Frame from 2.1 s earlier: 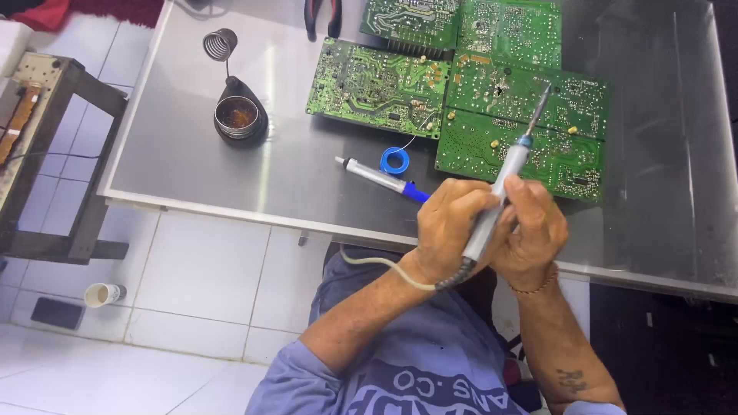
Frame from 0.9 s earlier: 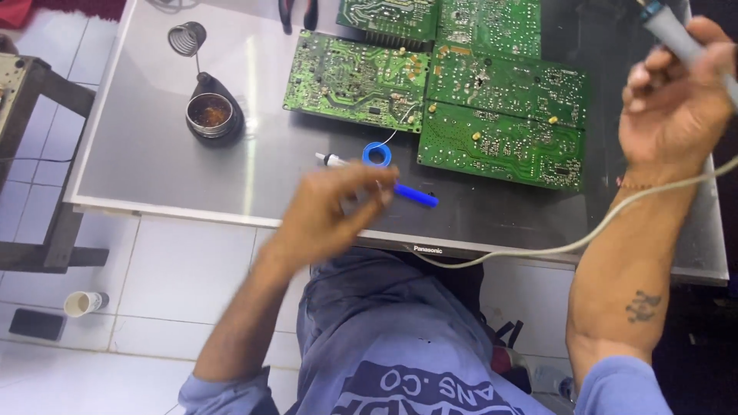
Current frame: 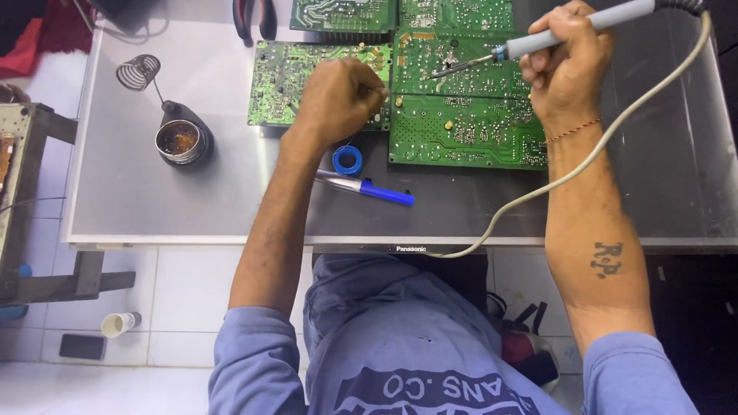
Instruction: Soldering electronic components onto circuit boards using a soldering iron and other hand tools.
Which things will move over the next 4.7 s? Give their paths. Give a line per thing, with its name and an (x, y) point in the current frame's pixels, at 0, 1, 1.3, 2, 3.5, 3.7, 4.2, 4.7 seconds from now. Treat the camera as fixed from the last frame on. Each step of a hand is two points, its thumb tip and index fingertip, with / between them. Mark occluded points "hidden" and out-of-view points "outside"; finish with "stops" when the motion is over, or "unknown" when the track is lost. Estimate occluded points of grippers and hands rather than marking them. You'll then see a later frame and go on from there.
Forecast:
grey soldering iron: (553, 37) (549, 48) (545, 48) (544, 49) stops
blue spool of solder wire: (347, 159) (359, 135) stops
left hand: (380, 92)/(387, 91) (416, 70)/(408, 68) stops
right hand: (548, 20)/(540, 35) (552, 17)/(546, 43) (546, 17)/(539, 42) (545, 19)/(537, 42) (542, 18)/(539, 47) (543, 18)/(542, 45) (541, 20)/(534, 49) (538, 20)/(533, 50)

